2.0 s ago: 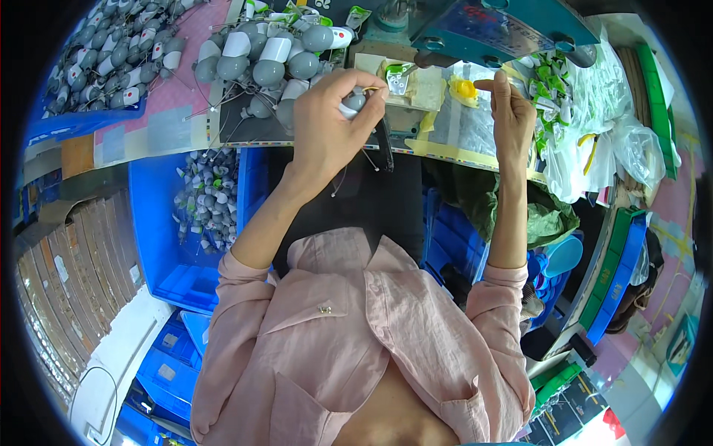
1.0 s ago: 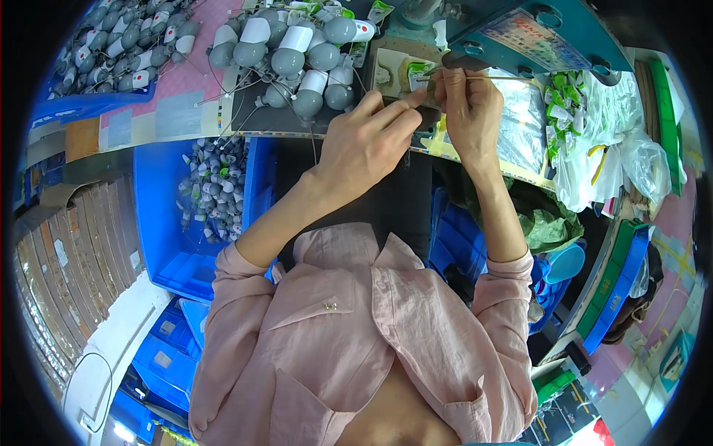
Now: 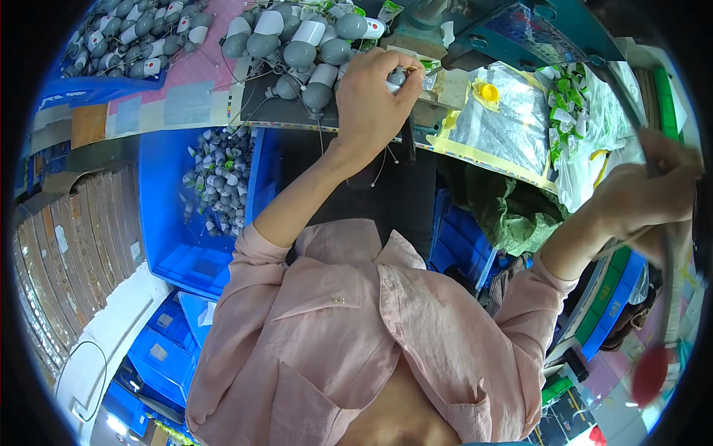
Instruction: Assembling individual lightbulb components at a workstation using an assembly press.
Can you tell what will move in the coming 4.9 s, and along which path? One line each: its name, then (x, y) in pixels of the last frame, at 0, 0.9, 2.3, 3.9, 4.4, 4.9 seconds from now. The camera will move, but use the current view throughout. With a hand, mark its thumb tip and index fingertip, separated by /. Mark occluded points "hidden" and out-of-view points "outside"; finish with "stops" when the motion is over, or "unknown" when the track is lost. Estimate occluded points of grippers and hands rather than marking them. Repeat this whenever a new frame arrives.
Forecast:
thin wooden stick: (626, 241) hidden (534, 159) (478, 71) (549, 114) (647, 222)
metal press lever with red knob: (668, 240) hidden hidden hidden hidden (649, 116)
grey and white wired bulb: hidden hidden (190, 55) hidden (379, 88) (393, 80)
green and white plastic piece: hidden hidden (545, 125) (427, 71) stops
left hand: (419, 74)/(413, 67) (419, 82)/(416, 76) (170, 33)/outside (415, 129)/(419, 120) (405, 79)/(400, 72) (415, 75)/(408, 69)

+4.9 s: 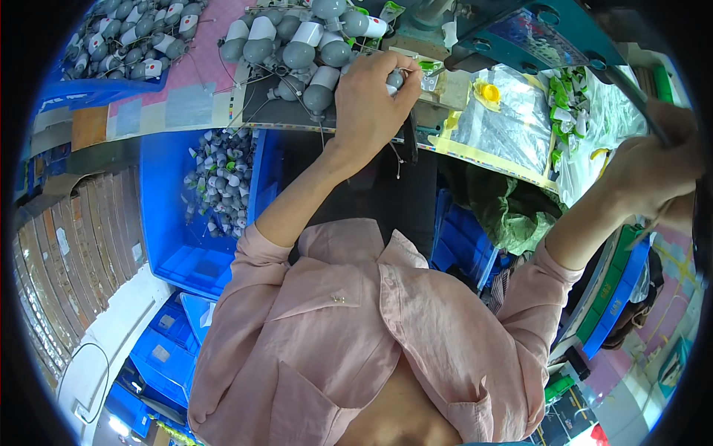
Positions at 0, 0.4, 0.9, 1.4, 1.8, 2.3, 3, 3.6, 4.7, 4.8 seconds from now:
thin wooden stick: (648, 226) (593, 190) (495, 101) (396, 51) (341, 35) (365, 32) (195, 182) (320, 16) (554, 118) (553, 121)
metal press lever with red knob: (652, 120) (565, 195) (627, 47) hidden hidden hidden hidden hidden hidden hidden
grey and white wired bulb: (394, 80) (404, 82) (404, 85) (331, 1) hidden hidden hidden hidden hidden hidden
bunch of grey bulbs with green tips: (296, 51) (296, 51) (296, 51) (296, 51) (300, 38) (302, 41) (195, 194) (216, 176) stops
grey and white wired bulb: hidden hidden hidden hidden hidden hidden hidden hidden (195, 33) (252, 50)
left hand: (417, 75)/(410, 70) (420, 78)/(417, 70) (418, 79)/(416, 73) outside (281, 12)/(244, 15) (271, 9)/(302, 22) (186, 222)/(192, 181) (209, 194)/(221, 192) (210, 37)/(199, 31) (249, 38)/(263, 29)

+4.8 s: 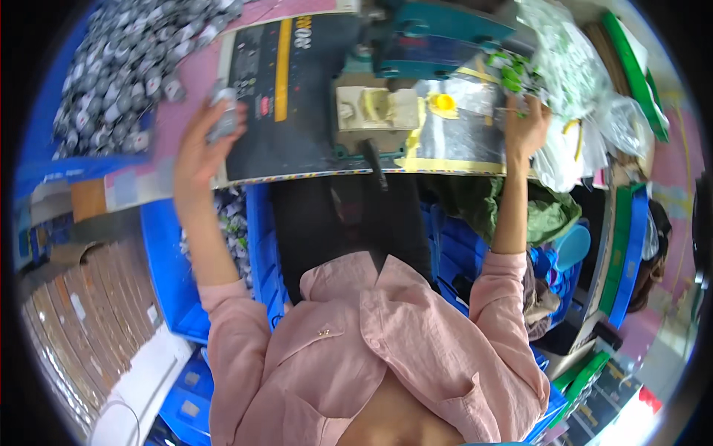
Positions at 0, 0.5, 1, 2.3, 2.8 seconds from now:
thin wooden stick: (515, 109) (389, 165) (458, 103) (428, 90) hidden
grey and white wired bulb: (223, 115) (317, 121) (316, 145) hidden (342, 115)
green and white plastic piece: (521, 106) (377, 103) stops
left hand: (217, 105)/(229, 94) (320, 108)/(330, 87) (328, 107)/(326, 106) (383, 161)/(383, 148) (362, 107)/(354, 101)
right hand: (510, 95)/(525, 96) (386, 127)/(381, 112) (468, 87)/(463, 101) (397, 84)/(396, 98) outside

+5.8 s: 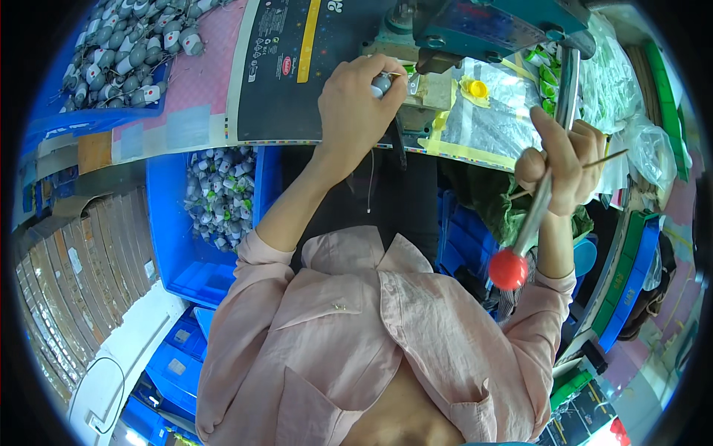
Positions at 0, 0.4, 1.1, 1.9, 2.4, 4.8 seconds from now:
thin wooden stick: (577, 171) hidden hidden (474, 123) (444, 124) hidden
grey and white wired bulb: (381, 84) (374, 97) (299, 83) stops
green and white plastic piece: (412, 77) (417, 91) (330, 55) stops
grey and white wired bulb: hidden hidden hidden (359, 106) (356, 78) (378, 82)
green and white plastic piece: hidden hidden hidden (444, 95) (416, 85) (412, 76)
left hand: (401, 80)/(396, 70) (387, 93)/(382, 86) outside (377, 75)/(376, 71) (377, 74)/(371, 73) (400, 78)/(392, 71)
right hand: (536, 126)/(538, 113) (558, 11)/outside (538, 68)/(535, 65) (446, 106)/(441, 77) (424, 103)/(420, 95) unknown

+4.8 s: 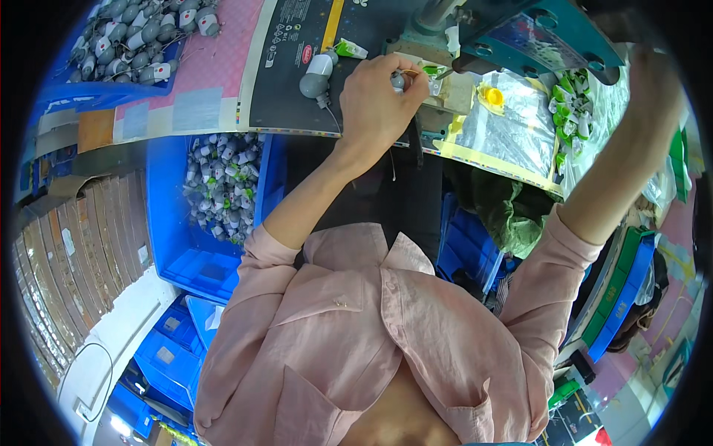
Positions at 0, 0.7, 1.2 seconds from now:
grey and white wired bulb: (399, 80) (406, 82) (391, 100)
green and white plastic piece: (432, 77) (432, 77) (435, 110)
left hand: (422, 78)/(413, 70) (429, 82)/(419, 75) (419, 95)/(416, 90)

